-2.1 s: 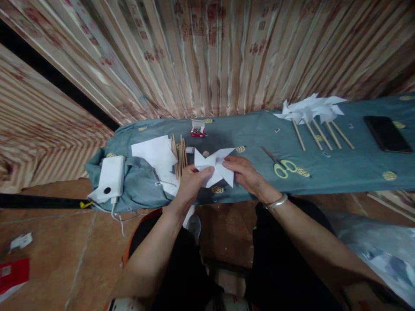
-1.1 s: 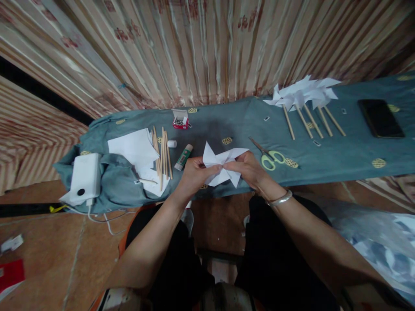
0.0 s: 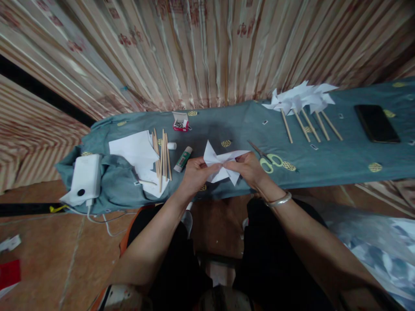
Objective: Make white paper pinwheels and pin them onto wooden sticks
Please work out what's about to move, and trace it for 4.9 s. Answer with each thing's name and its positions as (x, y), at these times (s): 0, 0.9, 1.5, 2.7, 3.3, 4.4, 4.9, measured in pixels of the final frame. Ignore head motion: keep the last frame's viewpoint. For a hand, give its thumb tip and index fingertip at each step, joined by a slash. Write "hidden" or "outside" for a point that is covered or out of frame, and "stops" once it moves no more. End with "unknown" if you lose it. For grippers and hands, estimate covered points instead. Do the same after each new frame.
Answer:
white paper pinwheel: (222, 164) (186, 134) (198, 129) (185, 138) (175, 139) stops
left hand: (226, 165)/(221, 162) (188, 134)/(184, 136) (201, 129)/(196, 133) (187, 136)/(186, 140) (172, 135)/(177, 141) (173, 136)/(177, 140) (175, 137)/(178, 141)
right hand: (221, 165)/(219, 161) (240, 152)/(238, 153) (220, 161)/(217, 165) (202, 156)/(196, 155) unknown

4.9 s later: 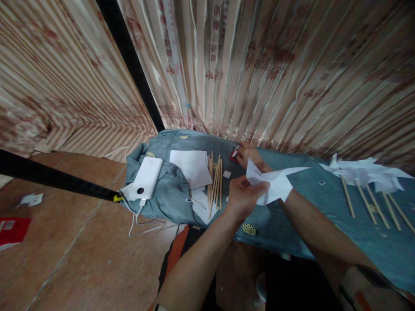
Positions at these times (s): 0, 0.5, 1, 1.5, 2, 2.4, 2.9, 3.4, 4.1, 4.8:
white paper pinwheel: (272, 183) (271, 182) (305, 206) (318, 209) (317, 208) (293, 189) (285, 183) stops
small metal thumbtack: hidden hidden (310, 214) (319, 214) (318, 214) (311, 209) hidden hidden hidden hidden
left hand: (277, 183)/(267, 183) (278, 184)/(265, 181) (309, 207)/(303, 205) (330, 217)/(318, 214) (327, 216)/(314, 213) (299, 193)/(289, 189) (292, 187)/(281, 183) stops
right hand: (237, 155)/(237, 157) (268, 184)/(266, 183) (319, 217)/(314, 220) (325, 217)/(322, 220) (325, 217)/(322, 220) (317, 211)/(314, 212) (293, 215)/(290, 211) (301, 235)/(294, 230) (310, 230)/(306, 227) (298, 247)/(303, 247)

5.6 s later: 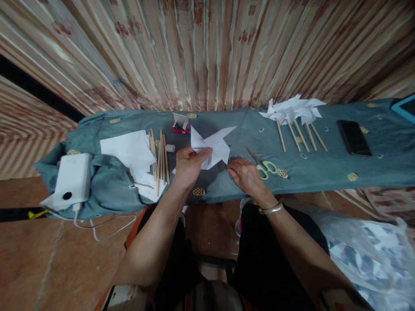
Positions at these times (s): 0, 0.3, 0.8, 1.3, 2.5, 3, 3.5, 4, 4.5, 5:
white paper pinwheel: (212, 147) (216, 149) (238, 155) (242, 158) stops
left hand: (215, 150)/(210, 148) (219, 152)/(215, 151) (243, 159)/(237, 158) (249, 162)/(242, 161) (245, 163)/(241, 161) (246, 161)/(240, 159) (247, 159)/(240, 158) (246, 158)/(239, 157) (244, 161)/(238, 160) (246, 162)/(239, 159)
right hand: (228, 169)/(225, 172) (239, 166)/(236, 164) (248, 167)/(247, 165) (248, 165)/(248, 164) (246, 165)/(245, 166) stops

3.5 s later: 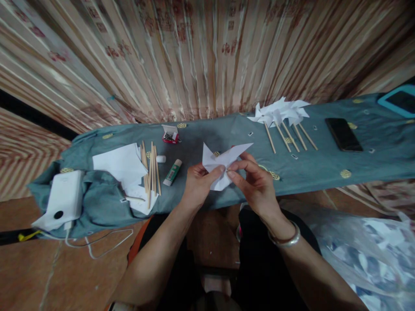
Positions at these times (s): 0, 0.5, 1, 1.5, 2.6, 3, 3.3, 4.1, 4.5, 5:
right hand: (228, 173)/(230, 172) (228, 173)/(229, 172) (227, 174)/(229, 173) (227, 172)/(228, 171) (226, 175)/(229, 170) (225, 171)/(225, 168) (223, 169)/(224, 166) (221, 171)/(223, 166) (222, 169)/(225, 166) (222, 169)/(221, 165)

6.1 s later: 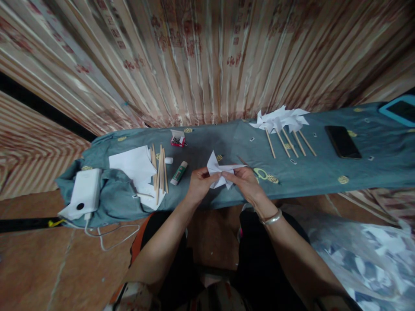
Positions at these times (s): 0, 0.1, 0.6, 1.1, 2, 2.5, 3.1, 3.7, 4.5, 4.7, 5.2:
white paper pinwheel: (221, 171) (222, 172) (221, 173) (219, 178) (211, 184) (206, 185) (206, 187) (205, 187) (207, 187) (211, 197) (216, 209)
wooden stick: hidden hidden hidden hidden hidden hidden hidden hidden (157, 157) (182, 182) (214, 215)
left hand: (222, 174)/(220, 173) (222, 173)/(219, 172) (194, 168)/(195, 171) (167, 156)/(166, 155) (166, 165)/(168, 164) (165, 164)/(167, 165) (163, 164)/(165, 163) (163, 169)/(164, 162) (158, 164)/(160, 160) (183, 180)/(185, 181) (216, 216)/(216, 222)
right hand: (220, 174)/(219, 170) (221, 174)/(220, 170) (223, 174)/(222, 171) (221, 178)/(220, 177) (212, 185)/(212, 184) (208, 186)/(209, 186) (206, 187)/(209, 188) (206, 188)/(209, 188) (209, 188)/(210, 188) (214, 196)/(215, 199) (222, 207)/(218, 208)

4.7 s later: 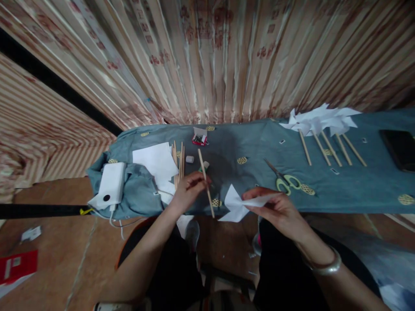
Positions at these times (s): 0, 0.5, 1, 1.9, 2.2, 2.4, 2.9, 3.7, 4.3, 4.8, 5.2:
white paper pinwheel: (241, 205) (242, 216) (236, 203) stops
wooden stick: (206, 183) (236, 222) (237, 222) (237, 223) (237, 223) (236, 224) (236, 226) (235, 223) (235, 224) (236, 223) (236, 228)
left hand: (208, 181)/(210, 183) (240, 223)/(238, 229) (240, 218)/(243, 232) (241, 216)/(244, 230) (240, 216)/(243, 231) (241, 217)/(243, 231) (240, 219)/(244, 233) (242, 219)/(241, 229) (242, 221)/(240, 229) stops
right hand: (246, 205)/(244, 207) (249, 215)/(244, 215) (242, 203)/(237, 202) (239, 204)/(237, 200) (241, 202)/(237, 200) (241, 202)/(236, 200) (239, 203)/(235, 200) (240, 202)/(237, 199) (241, 203)/(237, 200) (242, 199)/(237, 199) (239, 197)/(237, 197)

